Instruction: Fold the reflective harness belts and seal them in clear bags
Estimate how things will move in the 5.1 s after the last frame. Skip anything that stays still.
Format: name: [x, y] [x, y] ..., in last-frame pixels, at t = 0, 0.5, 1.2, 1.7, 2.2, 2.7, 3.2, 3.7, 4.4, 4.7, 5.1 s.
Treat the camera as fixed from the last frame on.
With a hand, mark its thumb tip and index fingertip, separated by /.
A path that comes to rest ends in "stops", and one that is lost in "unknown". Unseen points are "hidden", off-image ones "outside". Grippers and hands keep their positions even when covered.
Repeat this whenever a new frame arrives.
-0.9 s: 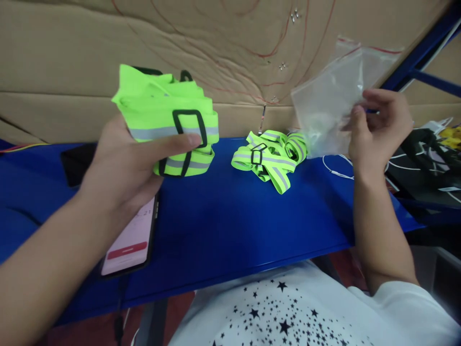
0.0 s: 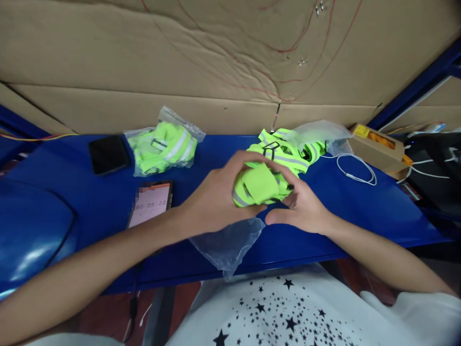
folded neon reflective harness belt: [261, 185] [264, 199] [279, 167] [273, 168] [275, 169] [290, 158] [291, 158] [279, 172] [277, 203] [277, 193] [278, 196]
clear zip bag: [229, 244] [229, 244] [229, 244] [229, 244] [240, 245] [241, 217] [244, 196] [246, 188] [238, 219] [235, 216] [247, 211]
left hand: [265, 206]/[263, 161] [266, 219]/[275, 166] [182, 189]/[186, 169] [143, 213]/[147, 173] [244, 228]/[238, 194] [258, 232]/[267, 189] [261, 212]/[257, 170] [260, 202]/[253, 156] [260, 220]/[261, 170] [263, 211]/[262, 176] [259, 202]/[259, 156]
right hand: [263, 219]/[259, 161] [249, 222]/[248, 195] [283, 164]/[283, 148] [277, 167]/[278, 150] [273, 174]/[275, 157] [292, 152]/[291, 146] [294, 152]/[287, 147] [277, 180]/[273, 163] [278, 209]/[262, 192] [279, 205]/[266, 179] [275, 230]/[261, 172]

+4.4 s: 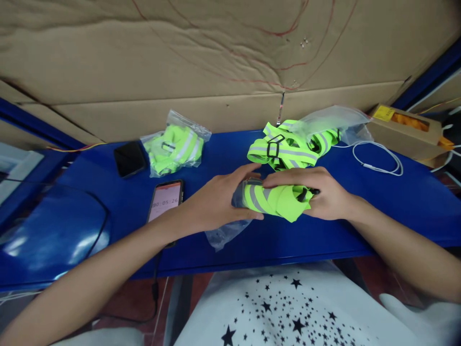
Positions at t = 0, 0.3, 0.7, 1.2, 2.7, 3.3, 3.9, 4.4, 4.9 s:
folded neon reflective harness belt: [278, 199] [278, 189] [278, 193] [280, 194] [272, 194] [272, 177] [277, 172] [284, 176] [230, 183]
clear zip bag: [232, 217] [227, 215] [232, 211] [235, 209] [225, 203] [240, 191] [245, 187] [246, 184] [229, 185]
left hand: [263, 216]/[263, 166] [265, 208]/[263, 172] [259, 199]/[258, 151] [266, 205]/[261, 161] [272, 212]/[279, 163] [278, 200]/[280, 141] [283, 193]/[281, 131] [283, 196]/[296, 143] [292, 187]/[329, 150]
right hand: [280, 206]/[262, 188] [281, 202]/[265, 175] [277, 227]/[259, 168] [280, 212]/[267, 182] [266, 189]/[265, 180] [285, 188]/[268, 161] [281, 197]/[268, 160] [274, 187]/[274, 174] [280, 202]/[262, 205]

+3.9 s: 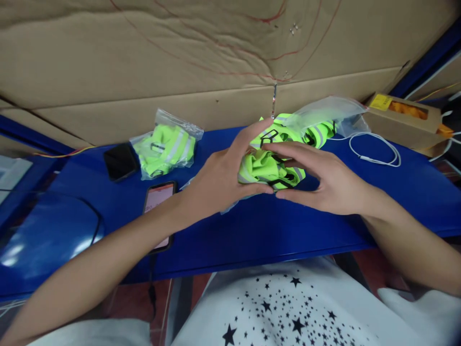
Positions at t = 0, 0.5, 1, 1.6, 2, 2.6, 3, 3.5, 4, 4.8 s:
folded neon reflective harness belt: [268, 169] [276, 173] [218, 183] [246, 225] [239, 226] [236, 246] [234, 242] [236, 240] [238, 240] [243, 244]
clear zip bag: [230, 188] [234, 185] [212, 187] [243, 219] [238, 224] [234, 244] [234, 236] [236, 236] [237, 237] [241, 240]
left hand: [275, 191]/[271, 125] [277, 194]/[287, 137] [285, 185]/[322, 144] [241, 193]/[246, 177] [217, 191]/[218, 187] [222, 205]/[224, 206] [219, 195]/[217, 181] [223, 198]/[225, 182] [228, 206]/[230, 201] [232, 204]/[239, 200]
right hand: [273, 196]/[257, 158] [266, 185]/[266, 171] [270, 201]/[255, 204] [263, 190]/[260, 175] [262, 188]/[256, 179] [266, 211]/[264, 210] [262, 198]/[259, 187] [260, 198]/[271, 198] [256, 197]/[261, 197] [256, 201]/[261, 202]

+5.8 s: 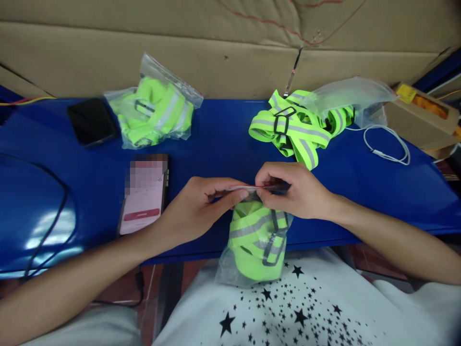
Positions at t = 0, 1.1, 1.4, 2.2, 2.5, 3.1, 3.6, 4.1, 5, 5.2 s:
folded neon reflective harness belt: [258, 240] [258, 241] [259, 241] [257, 235] [227, 160] [186, 98] [188, 89] stops
clear zip bag: [256, 236] [255, 238] [256, 238] [254, 228] [226, 148] [188, 86] [191, 77] stops
neon reflective harness belt with black buckle: [288, 128] [288, 128] [288, 128] [288, 128] [288, 128] [286, 126] [273, 138] [253, 172] [172, 149] [186, 139]
left hand: [250, 193]/[256, 194] [245, 191]/[244, 194] [246, 194]/[246, 195] [255, 223]/[253, 175] [223, 149]/[206, 110] [201, 122]/[199, 94] [180, 146]/[185, 134] [228, 209]/[242, 159] [183, 138]/[205, 128] [170, 118]/[192, 117]
right hand: [262, 193]/[266, 195] [258, 191]/[258, 190] [261, 193]/[263, 194] [261, 182]/[258, 178] [291, 148]/[288, 131] [291, 140]/[291, 121] [283, 152]/[283, 132] [258, 236]/[237, 189] [259, 194]/[251, 151] [260, 195]/[256, 167]

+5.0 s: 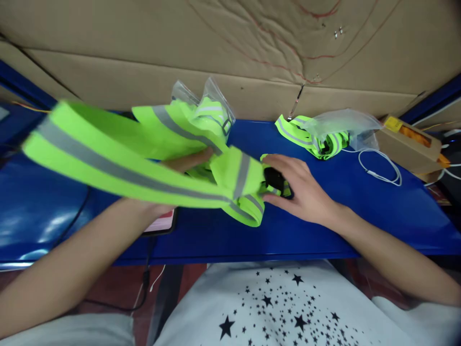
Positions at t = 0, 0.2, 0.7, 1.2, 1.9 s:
neon reflective harness belt with black buckle: [194, 159] [205, 151] [247, 171] [297, 170] [257, 161]
left hand: [206, 150]/[222, 143] [199, 135]/[213, 134] [218, 170]/[233, 141] [244, 162]/[256, 150] [269, 187]/[271, 168]
right hand: [264, 202]/[261, 165] [265, 205]/[262, 178] [303, 199]/[294, 185] [405, 159]/[377, 179] [289, 183]/[284, 155]

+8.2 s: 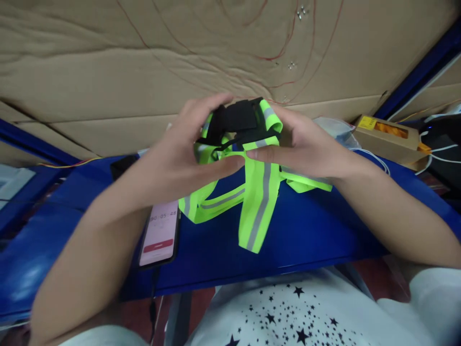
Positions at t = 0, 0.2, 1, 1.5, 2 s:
neon reflective harness belt with black buckle: [245, 163] [237, 145] [239, 163] [242, 164] [248, 164]
left hand: [233, 152]/[235, 94] [220, 142]/[210, 69] [234, 130]/[233, 129] [253, 148]/[253, 137] [256, 152]/[252, 140]
right hand: [247, 152]/[231, 117] [246, 119]/[214, 97] [226, 133]/[225, 131] [235, 119]/[233, 137] unknown

